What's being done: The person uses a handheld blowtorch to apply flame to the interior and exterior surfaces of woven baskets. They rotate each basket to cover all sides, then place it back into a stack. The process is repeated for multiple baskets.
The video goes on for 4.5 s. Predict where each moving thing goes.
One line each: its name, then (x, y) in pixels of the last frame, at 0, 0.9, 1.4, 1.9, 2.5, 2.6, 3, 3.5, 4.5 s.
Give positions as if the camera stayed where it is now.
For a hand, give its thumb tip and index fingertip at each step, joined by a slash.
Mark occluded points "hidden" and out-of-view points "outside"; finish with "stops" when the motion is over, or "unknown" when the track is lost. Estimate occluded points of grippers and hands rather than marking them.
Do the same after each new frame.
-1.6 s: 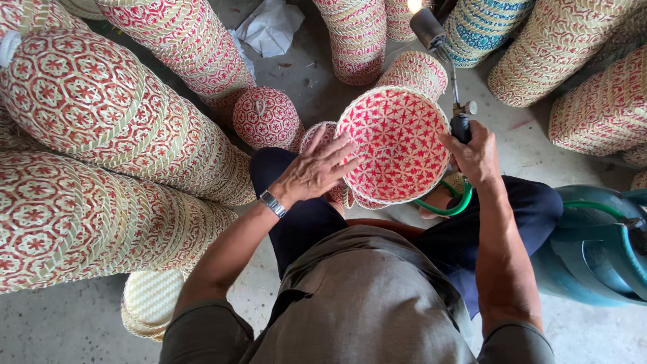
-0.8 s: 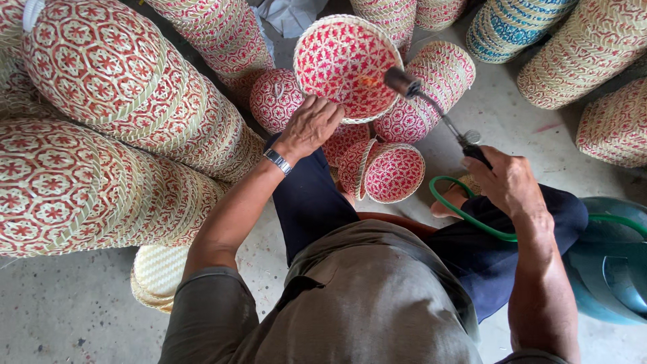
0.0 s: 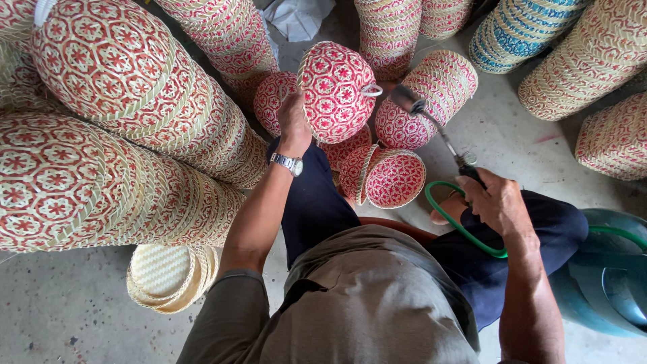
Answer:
gas blowtorch with green hose: (449, 145) (452, 116) (468, 124) (447, 113) (442, 133) (463, 125) (470, 116) (479, 103) (521, 121)
red-patterned woven dome basket: (337, 92) (342, 78) (341, 66) (348, 74) (328, 65) (328, 67) (303, 53) (283, 93) (276, 98)
left hand: (299, 91)/(307, 93) (301, 77)/(313, 72) (293, 73)/(302, 72) (330, 82)/(335, 80) (285, 76)/(287, 71) (284, 78)/(286, 72) (255, 77)/(262, 70) (289, 96)/(270, 78) (395, 165)/(393, 150)
right hand: (463, 181)/(467, 188) (465, 150)/(470, 163) (479, 159)/(481, 179) (465, 145)/(471, 155) (460, 168)/(464, 182) (469, 160)/(470, 176) (476, 152)/(475, 169) (483, 135)/(479, 151) (509, 150)/(507, 151)

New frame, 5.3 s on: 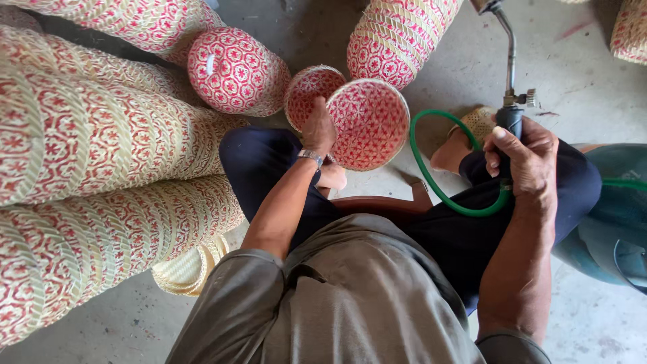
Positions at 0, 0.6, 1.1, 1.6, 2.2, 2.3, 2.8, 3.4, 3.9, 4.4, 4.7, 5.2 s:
gas blowtorch with green hose: (511, 81) (389, 167) (397, 156) (417, 153) (402, 146) (397, 141) (398, 144) (413, 123) (458, 81) (443, 111) (367, 151) (358, 160)
red-patterned woven dome basket: (364, 124) (273, 57) (286, 61) (303, 62) (309, 73) (314, 75) (334, 70) (319, 50) (366, 108) (358, 121) (341, 87) (308, 61)
left hand: (326, 119)/(320, 100) (267, 125)/(243, 115) (269, 134)/(243, 113) (253, 116)/(245, 98) (249, 100)/(244, 81) (254, 101)/(248, 82) (279, 113)/(276, 95) (299, 131)/(286, 113) (313, 163)/(283, 126) (289, 142)/(298, 127) (287, 142)/(288, 121) (278, 140)/(261, 114)
right hand: (497, 128)/(495, 131) (410, 199)/(420, 209) (411, 192)/(422, 208) (427, 193)/(434, 211) (420, 193)/(429, 212) (417, 193)/(427, 211) (404, 188)/(414, 202) (404, 177)/(416, 182) (419, 137)/(443, 143) (432, 164)/(438, 163) (384, 194)/(397, 188) (386, 206)/(383, 189)

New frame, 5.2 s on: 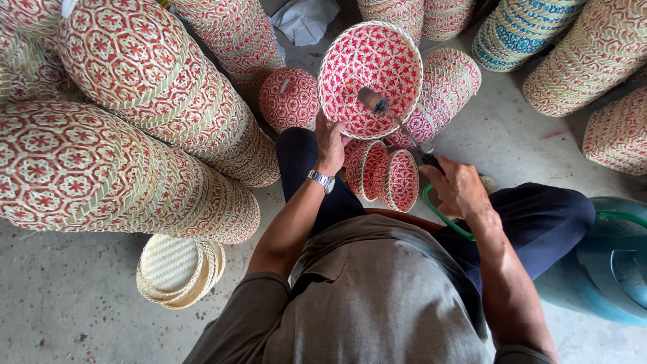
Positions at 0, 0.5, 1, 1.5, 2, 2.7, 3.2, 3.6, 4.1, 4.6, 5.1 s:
gas blowtorch with green hose: (412, 140) (419, 142) (415, 143) (419, 155) (438, 144) (429, 123) (469, 123) (483, 137) (516, 109) (530, 104) (537, 130)
red-patterned woven dome basket: (370, 81) (342, 64) (351, 67) (319, 59) (333, 60) (379, 78) (365, 84) (353, 71) (367, 105) (374, 107) (362, 95)
left hand: (342, 123)/(332, 103) (327, 115)/(303, 96) (323, 112)/(307, 98) (322, 107)/(309, 105) (321, 107)/(303, 102) (339, 107)/(336, 106) (319, 70)/(319, 73) (319, 47)/(321, 35) (366, 64)/(378, 43) (375, 98)/(366, 75) (349, 79)/(348, 78)
right hand: (429, 180)/(428, 167) (434, 185)/(439, 177) (428, 179)/(434, 179) (436, 191)/(442, 191) (453, 174)/(459, 186) (448, 153)/(449, 163) (478, 158)/(476, 179) (498, 171)/(495, 193) (522, 153)/(512, 158) (518, 131)/(514, 139) (516, 128)/(515, 137)

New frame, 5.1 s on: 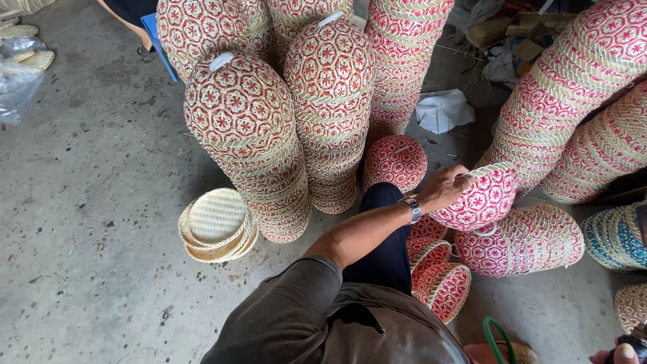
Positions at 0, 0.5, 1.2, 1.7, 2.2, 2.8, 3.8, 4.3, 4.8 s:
gas blowtorch with green hose: (635, 339) (595, 275) (577, 287) (572, 288) (557, 288) (581, 273) (546, 280) (590, 281) (550, 265)
red-patterned woven dome basket: (473, 197) (477, 165) (478, 171) (472, 160) (474, 150) (481, 174) (475, 157) (478, 162) (496, 168)
left hand: (472, 178)/(469, 177) (456, 148)/(454, 152) (429, 139)/(431, 145) (413, 142)/(430, 141) (415, 139)/(431, 139) (437, 151)/(436, 163) (425, 146)/(434, 146) (419, 145)/(430, 143) (450, 157)/(452, 168)
right hand: (611, 321)/(604, 329) (585, 322)/(569, 339) (580, 331)/(567, 348) (570, 331)/(557, 349) (558, 328)/(546, 346) (577, 313)/(568, 333) (553, 322)/(549, 344) (589, 320)/(577, 340) (561, 312)/(555, 327)

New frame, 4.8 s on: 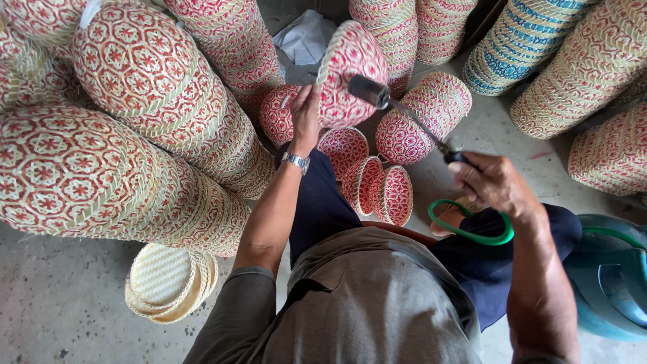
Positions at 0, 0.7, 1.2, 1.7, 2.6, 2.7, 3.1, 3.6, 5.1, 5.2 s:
gas blowtorch with green hose: (431, 134) (424, 151) (486, 119) (472, 113) (479, 123) (476, 121) (474, 126) (475, 123) (443, 133) (441, 140)
red-patterned woven dome basket: (350, 75) (330, 78) (308, 71) (292, 102) (280, 114) stops
red-patterned woven dome basket: (394, 195) (394, 195) (394, 195) (394, 195) (393, 198) (392, 200) (397, 201) (394, 209) (327, 68) (327, 65)
left hand: (312, 87)/(322, 96) (294, 93)/(299, 89) (268, 84)/(276, 77) (277, 120)/(277, 125) (394, 197)/(373, 176) (387, 202)/(368, 181) (394, 201)/(374, 183) (382, 207)/(369, 190) (310, 115)/(289, 101) (309, 115)/(289, 99)
right hand: (455, 167)/(458, 181) (449, 179)/(456, 195) (492, 153)/(487, 166) (478, 142)/(476, 156) (479, 151)/(476, 155) (477, 151)/(477, 159) (474, 154)/(477, 163) (476, 153)/(480, 162) (455, 172)/(458, 190) (453, 174)/(458, 193)

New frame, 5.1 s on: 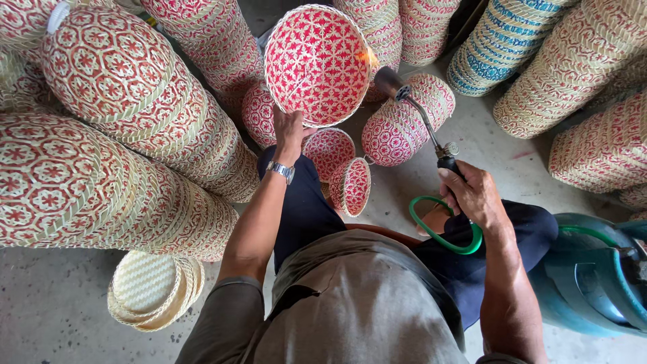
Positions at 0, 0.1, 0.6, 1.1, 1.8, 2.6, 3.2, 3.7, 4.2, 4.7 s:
gas blowtorch with green hose: (431, 133) (429, 141) (438, 128) (414, 115) (459, 110) (457, 125) (486, 122) (415, 153) (386, 154) (401, 146)
red-patterned woven dome basket: (317, 66) (317, 64) (334, 81) (353, 99) (372, 108) (370, 175) (359, 138) (359, 103) (354, 95) (345, 86)
left hand: (300, 114)/(279, 99) (299, 113)/(279, 97) (304, 117)/(290, 95) (319, 123)/(307, 104) (359, 154)/(362, 149) (350, 142)/(351, 139) (338, 153)/(344, 144) (331, 138)/(335, 131) (331, 134)/(324, 120) (326, 133)/(312, 119)
right hand: (442, 172)/(445, 190) (441, 175)/(445, 193) (447, 163)/(450, 183) (428, 154)/(434, 170) (428, 145)/(441, 156) (450, 174)/(462, 168) (476, 164)/(477, 168) (417, 182)/(425, 184) (403, 194)/(407, 182) (406, 191)/(413, 182)

